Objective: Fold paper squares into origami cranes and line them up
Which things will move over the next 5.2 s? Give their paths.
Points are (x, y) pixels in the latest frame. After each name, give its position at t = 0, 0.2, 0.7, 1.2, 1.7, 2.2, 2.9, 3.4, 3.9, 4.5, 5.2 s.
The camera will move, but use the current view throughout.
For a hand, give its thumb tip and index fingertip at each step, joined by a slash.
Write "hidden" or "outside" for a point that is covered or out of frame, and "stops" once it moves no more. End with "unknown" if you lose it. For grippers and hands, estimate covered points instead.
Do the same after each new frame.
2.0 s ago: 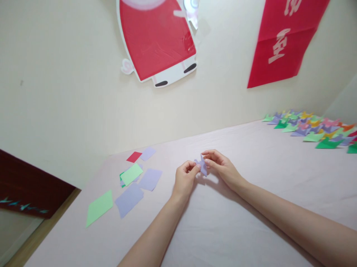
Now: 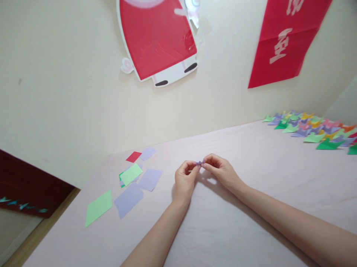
lavender paper crane: (200, 163) (199, 162) (199, 163) (200, 165) (201, 169) (201, 169) (206, 171) (201, 168) (201, 164) (200, 166) (213, 173)
left hand: (201, 165)/(199, 166) (200, 165)/(198, 167) (198, 166)/(193, 168) (202, 168)/(199, 167) (206, 171)/(203, 179) (208, 172)/(205, 180) (212, 178)/(209, 185) (210, 173)/(207, 180) (205, 170)/(203, 173) (202, 170)/(204, 173) (203, 171)/(205, 169)
right hand: (202, 164)/(204, 166) (202, 164)/(205, 166) (201, 165)/(204, 159) (199, 165)/(203, 169) (200, 164)/(204, 169) (201, 165)/(205, 169) (205, 159)/(208, 166) (204, 162)/(208, 168) (205, 161)/(205, 166) (203, 165)/(203, 170) (215, 169)/(215, 172)

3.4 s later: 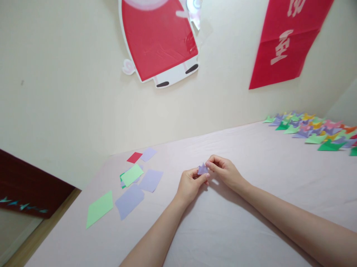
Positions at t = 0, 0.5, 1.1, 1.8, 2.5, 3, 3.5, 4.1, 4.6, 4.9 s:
lavender paper crane: (203, 169) (203, 166) (202, 166) (213, 173) (354, 151) (346, 149) (344, 152) stops
left hand: (211, 174)/(208, 181) (207, 171)/(204, 175) (203, 171)/(205, 174) (204, 172)/(206, 171) (205, 174)/(207, 172) (205, 174)/(207, 172) (204, 174)/(208, 172) (198, 179)/(204, 173) (137, 179)/(133, 172) (134, 180)/(132, 175)
right hand: (205, 163)/(209, 169) (206, 162)/(207, 167) (205, 166)/(204, 171) (216, 170)/(216, 173) (356, 150)/outside (351, 151)/(352, 154) unknown

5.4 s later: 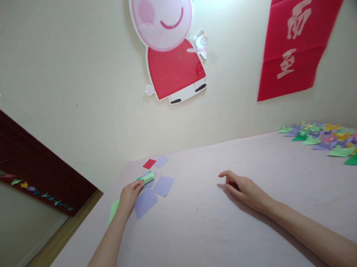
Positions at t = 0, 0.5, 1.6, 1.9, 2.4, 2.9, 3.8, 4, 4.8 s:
light green paper square: (147, 178) (146, 178) (234, 206) (235, 201) (230, 195) stops
left hand: (144, 183)/(146, 184) (146, 182)/(144, 186) (233, 226)/(231, 204) (227, 210)/(232, 214) (226, 220)/(232, 204) (231, 220)/(234, 203) (232, 216)/(230, 206) (228, 218)/(226, 209) (254, 234)/(237, 205)
right hand: (224, 183)/(220, 179) (224, 184)/(220, 179) (247, 200)/(243, 202) (249, 202)/(243, 207) (236, 191)/(234, 191) (235, 190)/(235, 195) stops

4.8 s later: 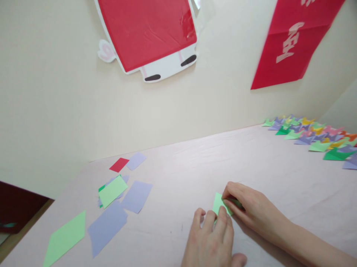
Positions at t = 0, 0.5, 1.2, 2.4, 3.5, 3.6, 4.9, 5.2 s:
light green paper square: (220, 205) (226, 204) (224, 208) (222, 231) (219, 217) stops
left hand: (250, 254)/(229, 216) (244, 252)/(229, 222) (216, 249)/(214, 224) outside/(219, 231) (228, 266)/(220, 223) (228, 266)/(221, 223) outside/(222, 229) outside/(224, 231)
right hand: (227, 199)/(228, 205) (236, 209)/(226, 198) (245, 206)/(231, 196) (239, 241)/(238, 253) (227, 213)/(226, 221) (226, 212)/(226, 221) (228, 214)/(226, 222) (225, 219)/(222, 217)

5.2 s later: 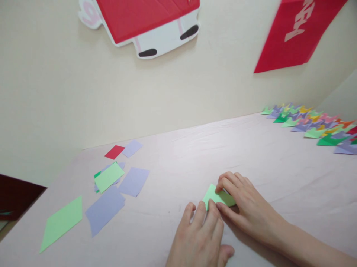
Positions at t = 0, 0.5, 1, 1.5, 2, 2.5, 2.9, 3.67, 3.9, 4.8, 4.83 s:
light green paper square: (216, 197) (216, 199) (213, 202) (222, 213) (210, 203) (211, 200) (211, 200) (211, 201) (213, 198) (214, 201) (214, 201)
left hand: (237, 246)/(220, 211) (213, 240)/(200, 215) (207, 228)/(203, 194) (228, 256)/(215, 205) (222, 257)/(203, 216) (212, 235)/(215, 215) (211, 233)/(215, 213) (214, 230)/(216, 212) (211, 230)/(216, 214) (218, 263)/(201, 225) (216, 260)/(200, 226)
right hand: (222, 200)/(219, 198) (242, 200)/(227, 188) (227, 204)/(215, 192) (228, 193)/(227, 206) (219, 193)/(222, 198) (217, 192)/(212, 191) (216, 191)/(213, 195) (217, 191)/(213, 195) (216, 198)/(212, 196) (234, 194)/(216, 181) (235, 194)/(216, 181)

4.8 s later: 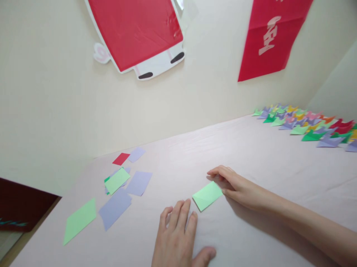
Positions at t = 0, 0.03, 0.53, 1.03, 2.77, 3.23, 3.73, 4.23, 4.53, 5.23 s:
light green paper square: (208, 195) (208, 195) (210, 194) (210, 202) (204, 191) (204, 192) (203, 190) (202, 192) (205, 191) (206, 191)
left hand: (212, 247)/(197, 217) (210, 244)/(196, 217) (202, 198)/(207, 185) (202, 203)/(205, 205) (206, 211)/(207, 201) (206, 210)/(207, 200) unknown
right hand: (225, 188)/(209, 177) (226, 188)/(209, 177) (231, 190)/(211, 178) (228, 204)/(206, 197) (211, 183)/(205, 186) (211, 184)/(206, 188) (210, 182)/(206, 189) (209, 186)/(207, 191) (210, 192)/(205, 189) (225, 186)/(208, 180)

